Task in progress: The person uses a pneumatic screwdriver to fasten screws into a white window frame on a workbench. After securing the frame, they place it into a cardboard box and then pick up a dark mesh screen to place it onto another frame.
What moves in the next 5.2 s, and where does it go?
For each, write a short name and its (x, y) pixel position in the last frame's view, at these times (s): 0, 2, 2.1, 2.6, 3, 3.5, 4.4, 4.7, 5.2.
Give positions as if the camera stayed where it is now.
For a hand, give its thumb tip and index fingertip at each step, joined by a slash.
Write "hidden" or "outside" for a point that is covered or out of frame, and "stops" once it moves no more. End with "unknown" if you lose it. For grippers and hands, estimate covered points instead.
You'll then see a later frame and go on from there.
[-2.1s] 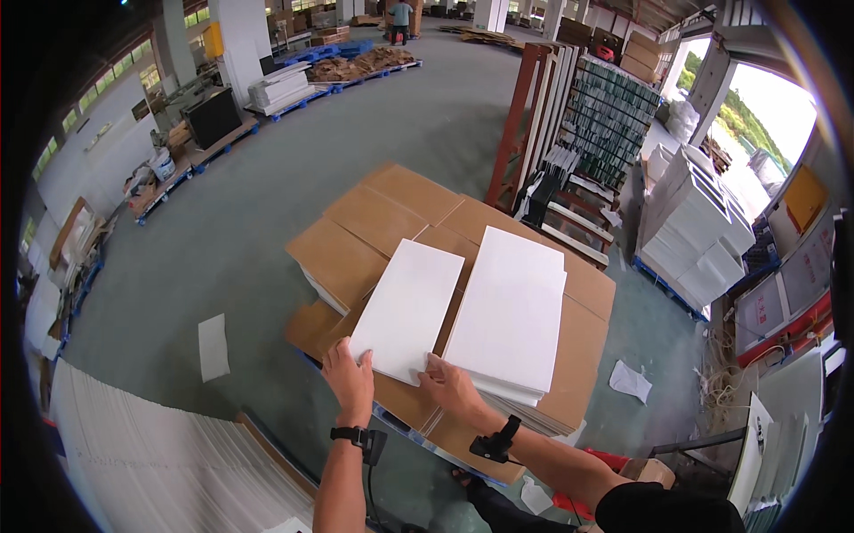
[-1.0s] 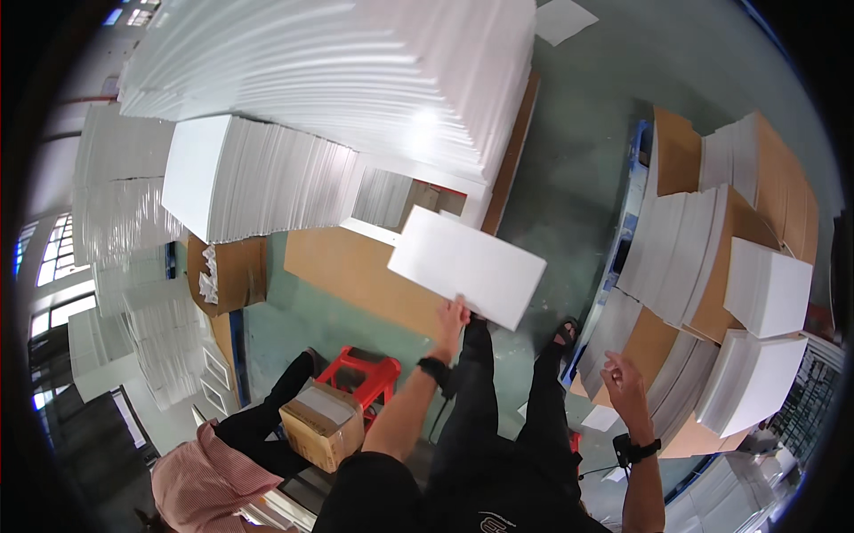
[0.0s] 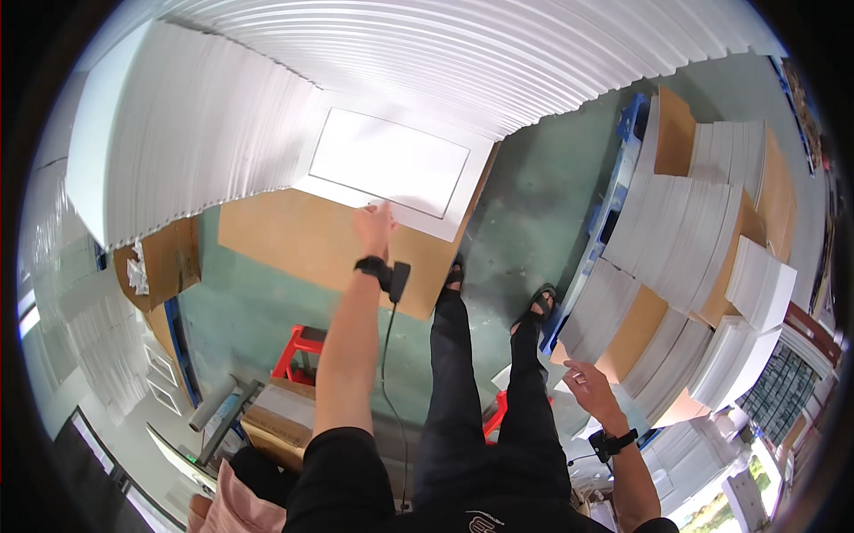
left hand: (389, 203)/(382, 210) outside outside outside outside outside outside stops
right hand: (566, 380)/(567, 365) outside outside outside outside outside outside outside outside

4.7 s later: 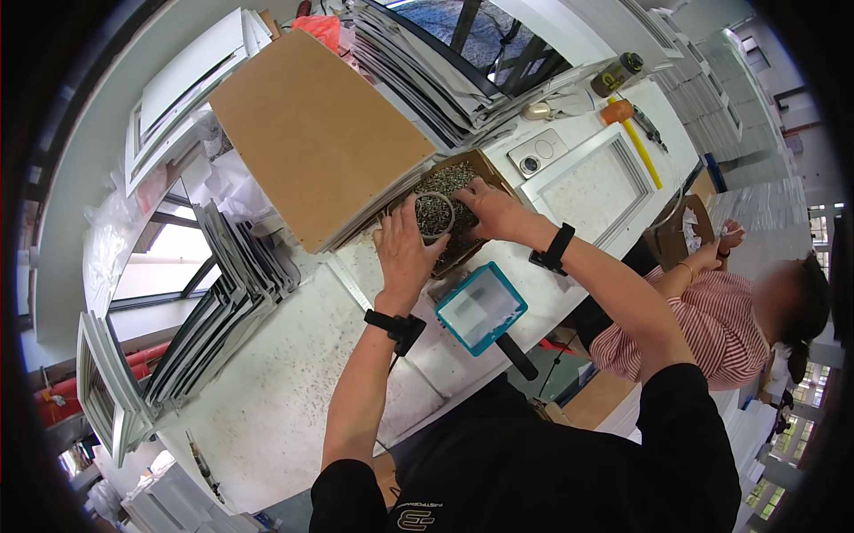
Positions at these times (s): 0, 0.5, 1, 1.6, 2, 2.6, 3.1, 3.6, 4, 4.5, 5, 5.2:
small round cup of screws: (432, 216) (432, 216) (430, 219) (429, 221) (361, 294) (244, 370) (236, 380) stops
white rectangular frame: (104, 386) (104, 386) (104, 386) (104, 386) (104, 386) (104, 386) (104, 386) (98, 386) (144, 455) (306, 442) (295, 413) (303, 405)
left hand: (443, 239)/(412, 196) (441, 239)/(411, 196) (441, 239)/(412, 197) (441, 244)/(410, 199) (385, 312)/(334, 279) (266, 373)/(228, 365) (200, 414)/(174, 412) (123, 418)/(111, 408) (170, 517)/(153, 502) (350, 498)/(330, 486) (327, 464)/(306, 451) (239, 440)/(205, 433)
right hand: (470, 231)/(457, 198) (468, 208)/(463, 202) (439, 205)/(432, 194) (499, 197)/(493, 186) (591, 279)/(579, 267) (414, 426)/(404, 412) (378, 431)/(369, 417) (370, 441)/(361, 428) (365, 434)/(359, 421) (374, 427)/(367, 415) (360, 428)/(355, 413) (285, 347)/(285, 321)

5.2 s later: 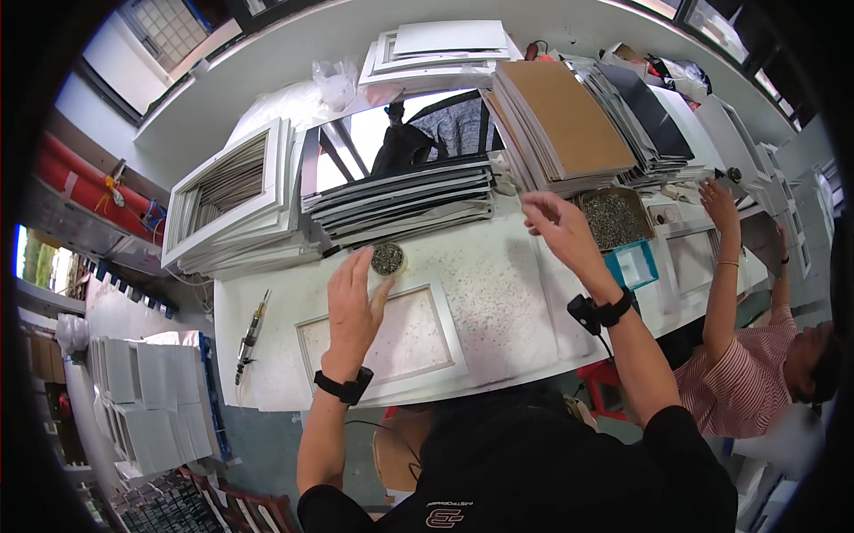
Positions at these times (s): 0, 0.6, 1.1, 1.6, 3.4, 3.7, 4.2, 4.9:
dark-backed mirror panel: (398, 137) (393, 140) (402, 115) (433, 277) (375, 347) (373, 343) (371, 342) (364, 346)
left hand: (391, 286)/(373, 253) (430, 174)/(422, 140) (376, 125)/(384, 110) (396, 277)/(412, 231) (298, 365)/(294, 355) (350, 345)/(334, 327) (425, 326)/(414, 300) (322, 360)/(298, 353)
right hand: (527, 211)/(524, 204) (482, 137)/(488, 152) (495, 89)/(494, 101) (528, 279)/(533, 263) (430, 319)/(456, 333) (433, 323)/(451, 337) (441, 332)/(450, 332) (431, 340)/(439, 336)

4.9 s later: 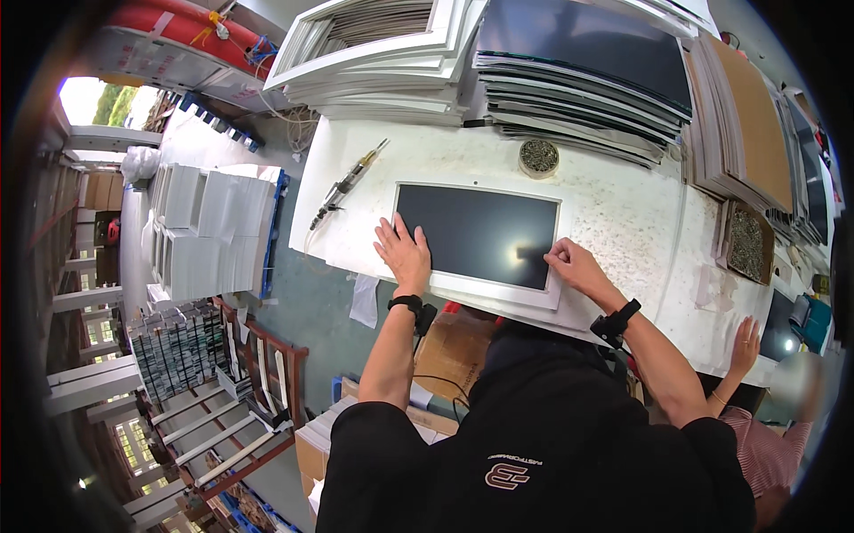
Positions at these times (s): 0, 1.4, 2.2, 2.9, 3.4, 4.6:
teal glue roller with black handle: (809, 320) (809, 320) (809, 320) (809, 320) (763, 323) (633, 253)
taped brown cardboard box: (454, 354) (452, 355) (432, 339) hidden hidden (457, 348)
left hand: (419, 231)/(395, 215) (497, 392)/(497, 387) (469, 365)/(470, 364) (503, 346)/(494, 347) (533, 346)/(526, 342) (451, 282)/(451, 275)
right hand: (549, 260)/(556, 260) (569, 250)/(569, 256) (564, 271)/(564, 274) (621, 396)/(619, 392) (756, 400)/(772, 400) (650, 287)/(655, 279)

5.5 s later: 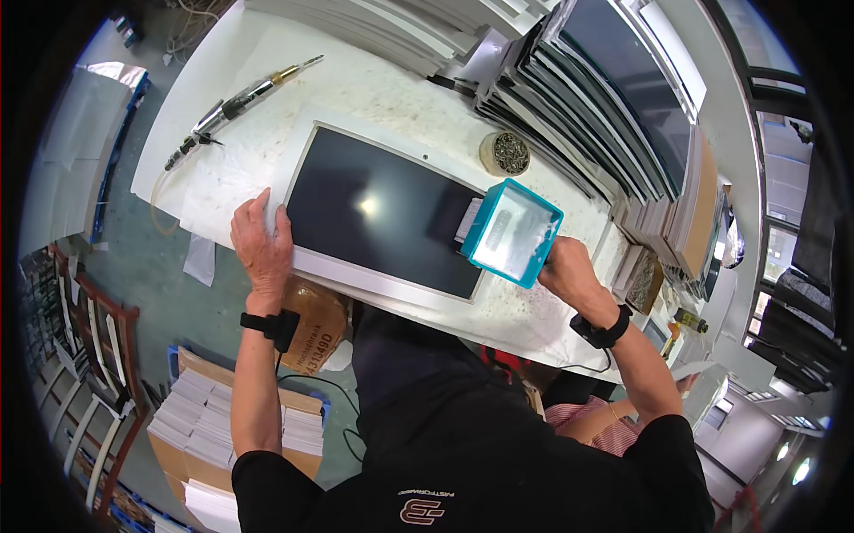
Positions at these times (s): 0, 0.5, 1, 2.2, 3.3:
teal glue roller with black handle: (512, 233) (418, 188) (380, 114) (316, 214) (618, 302)
left hand: (279, 210)/(266, 190) (286, 210)/(269, 190) (287, 207)/(271, 188) (263, 208)/(254, 182) (252, 198)/(249, 180)
right hand: (535, 265)/(541, 260) (466, 226)/(468, 213) (414, 165)/(428, 153) (376, 237)/(386, 230) (580, 324)/(579, 319)

